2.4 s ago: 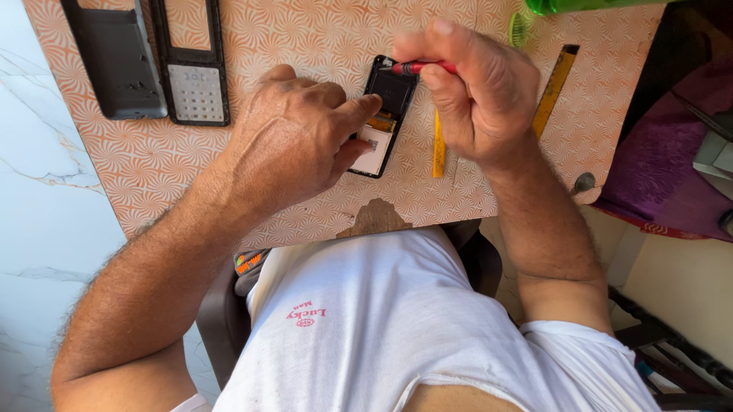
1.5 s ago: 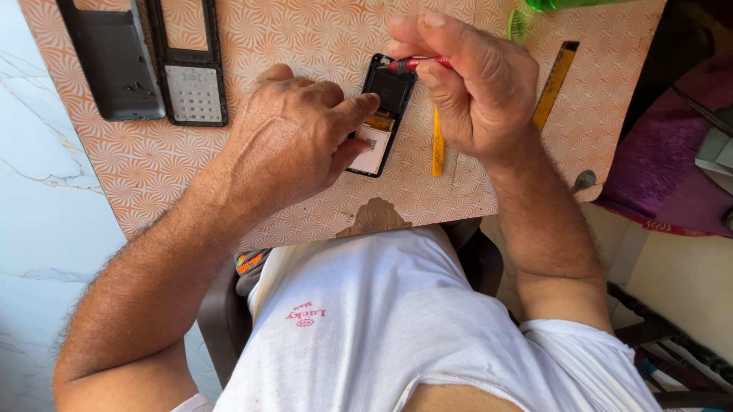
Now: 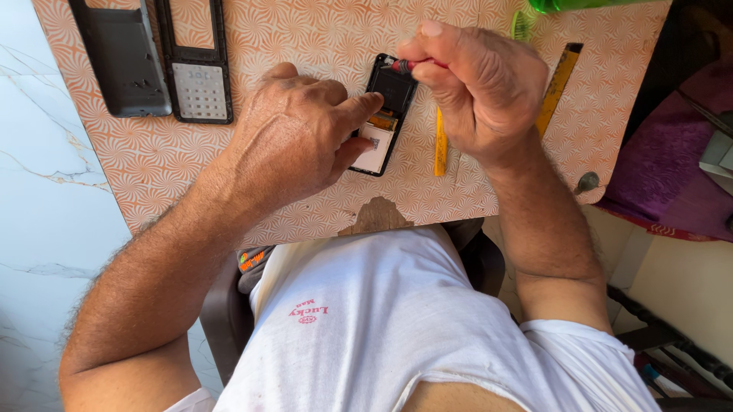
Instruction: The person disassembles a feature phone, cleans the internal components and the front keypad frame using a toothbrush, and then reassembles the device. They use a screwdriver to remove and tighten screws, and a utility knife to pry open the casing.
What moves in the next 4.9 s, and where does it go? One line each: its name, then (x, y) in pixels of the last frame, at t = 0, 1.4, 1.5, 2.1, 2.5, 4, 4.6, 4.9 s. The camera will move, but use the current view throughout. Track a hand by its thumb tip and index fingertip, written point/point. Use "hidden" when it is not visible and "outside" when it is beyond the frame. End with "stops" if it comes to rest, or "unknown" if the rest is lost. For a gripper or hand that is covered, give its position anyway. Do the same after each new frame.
right hand: (413, 70)/(423, 27) (408, 63)/(421, 28) (405, 68)/(424, 26) (403, 69)/(410, 35) (408, 62)/(416, 19) (413, 62)/(431, 24) (401, 75)/(428, 30) (414, 62)/(428, 23)

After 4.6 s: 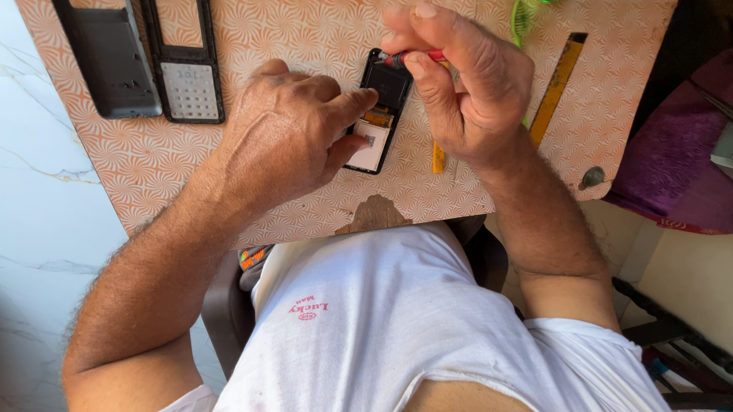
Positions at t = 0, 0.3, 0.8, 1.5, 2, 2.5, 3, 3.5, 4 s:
red screwdriver: (412, 57) (410, 56) (406, 54) hidden hidden hidden (385, 60) (405, 54) (416, 46)
right hand: (392, 66)/(415, 18) (404, 52)/(414, 9) (407, 43)/(413, 15) (385, 66)/(388, 42) (386, 63)/(392, 47) (392, 56)/(400, 37) (382, 68)/(400, 33) (405, 46)/(411, 13) (411, 44)/(424, 6)

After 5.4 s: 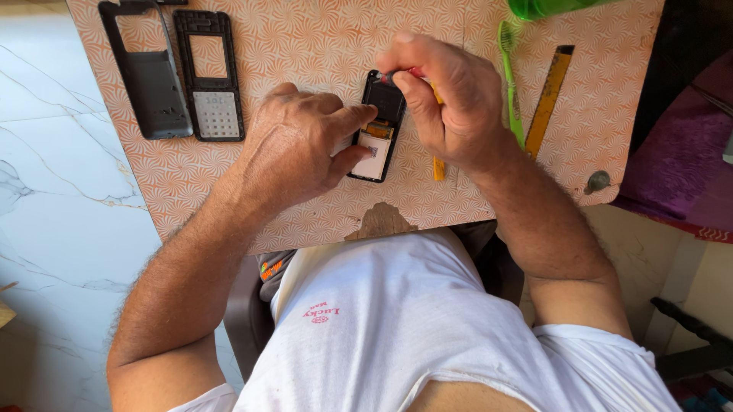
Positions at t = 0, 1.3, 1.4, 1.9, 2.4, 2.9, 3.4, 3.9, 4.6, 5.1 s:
black feature phone body with screen: (378, 127) (393, 127) (393, 127) (387, 120) (375, 94) (374, 87) (378, 88) (388, 95) (391, 101) (397, 113)
red screwdriver: (403, 74) (494, 117) (496, 117) hidden hidden hidden hidden hidden hidden hidden
left hand: (372, 157)/(371, 112) (391, 122)/(363, 72) (396, 118)/(370, 85) (380, 76)/(399, 77) (354, 57)/(378, 41) (354, 90)/(384, 42) (351, 61)/(388, 57) (375, 90)/(403, 54) (376, 81)/(404, 68) (380, 91)/(417, 76)
right hand: (400, 76)/(406, 41) (485, 125)/(501, 119) (480, 125)/(498, 120) (432, 104)/(445, 49) (381, 164)/(402, 111) (394, 153)/(400, 121) (411, 109)/(409, 97) (430, 58)/(445, 38) (394, 106)/(420, 61) (437, 85)/(445, 42)

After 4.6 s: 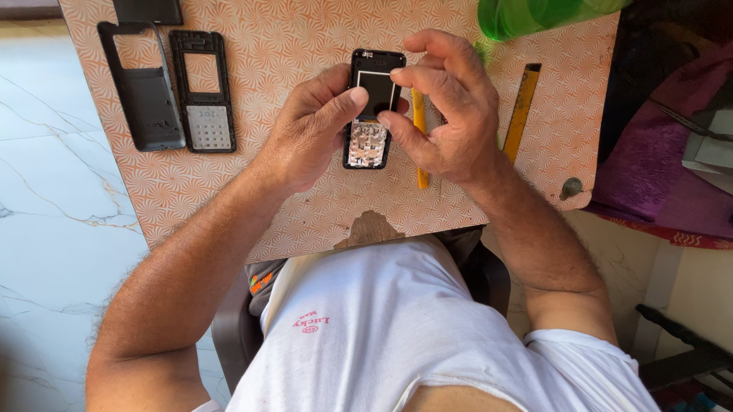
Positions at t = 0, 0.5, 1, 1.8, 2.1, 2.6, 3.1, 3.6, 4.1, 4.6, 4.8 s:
black feature phone body with screen: (372, 110) (378, 120) (381, 125) (374, 133) (369, 139) (380, 136) (360, 145) stops
black front keypad frame: (204, 94) (204, 94) (204, 94) (204, 94) (204, 94) (204, 94) (204, 94) (228, 94) (279, 109) (307, 113) (319, 114)
left hand: (358, 93)/(384, 82) (362, 101)/(397, 88) (366, 106)/(404, 92) (378, 109)/(401, 97) (388, 117)/(376, 95) (268, 136)/(244, 118) (259, 165)/(240, 159) (258, 165)/(246, 160) (249, 140)/(210, 86) (295, 94)/(318, 101) (302, 100)/(321, 102)
right hand: (376, 117)/(398, 74) (415, 96)/(420, 57) (418, 99)/(420, 77) (423, 96)/(425, 74) (415, 93)/(420, 88) (411, 93)/(407, 86) (277, 59)/(274, 45) (255, 54)/(257, 28) (307, 50)/(328, 62) (344, 119)/(348, 63) (353, 140)/(353, 88)

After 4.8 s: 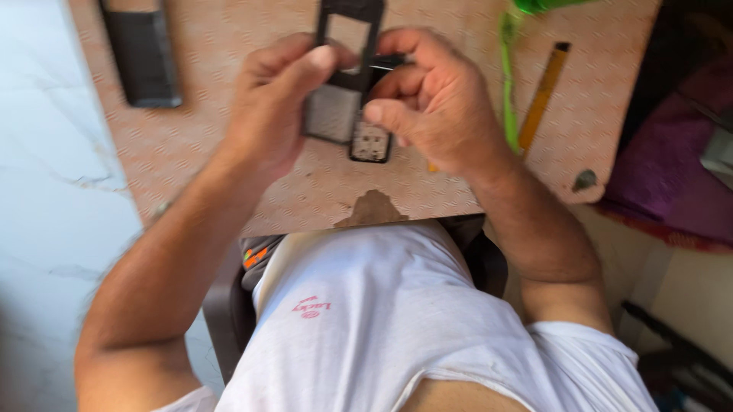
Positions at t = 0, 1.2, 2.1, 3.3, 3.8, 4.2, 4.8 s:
black front keypad frame: (342, 72) (349, 95) (320, 110) (352, 98) (345, 93) (351, 99) (372, 104)
green toothbrush: (507, 86) (434, 69) (380, 70) (398, 50) (429, 66) (432, 75) (416, 52)
left hand: (324, 57)/(343, 62) (352, 121)/(378, 23) (351, 131)/(346, 36) (379, 131)/(386, 20) (372, 126)/(377, 17) (378, 129)/(387, 21) (389, 135)/(405, 37)
right hand: (374, 105)/(379, 48) (444, 82)/(446, 59) (418, 88)/(392, 62) (430, 67)/(413, 41) (452, 72)/(435, 50) (450, 81)/(439, 61) (443, 65)/(431, 43)

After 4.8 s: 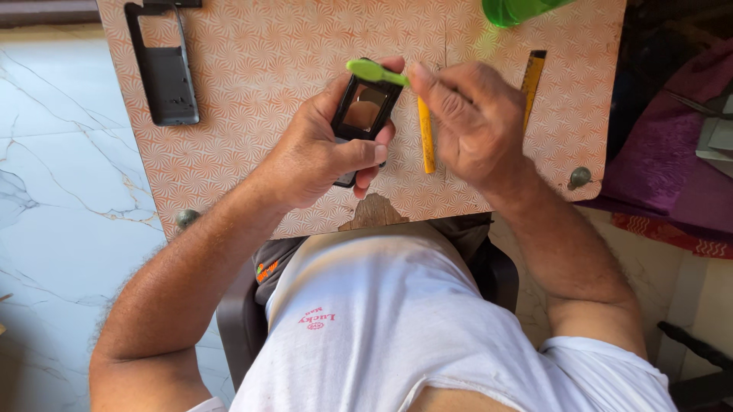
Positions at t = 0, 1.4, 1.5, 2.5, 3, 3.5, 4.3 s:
black front keypad frame: (360, 126) (356, 112) (355, 114) (337, 113) (358, 118) (364, 127) (357, 117)
green toothbrush: (400, 79) (372, 136) (396, 89) (418, 100) (417, 91) (421, 87) (442, 90)
left hand: (380, 155)/(392, 66) (270, 52)/(401, 62) (268, 59)/(398, 65) (257, 55)/(374, 48) (303, 62)/(396, 59) (315, 74)/(405, 74) (305, 65)/(398, 66)
right hand: (428, 90)/(413, 71) (413, 123)/(395, 123) (428, 92)/(424, 98) (443, 106)/(424, 88) (446, 97)/(426, 81) (452, 92)/(436, 77) (465, 95)/(458, 84)

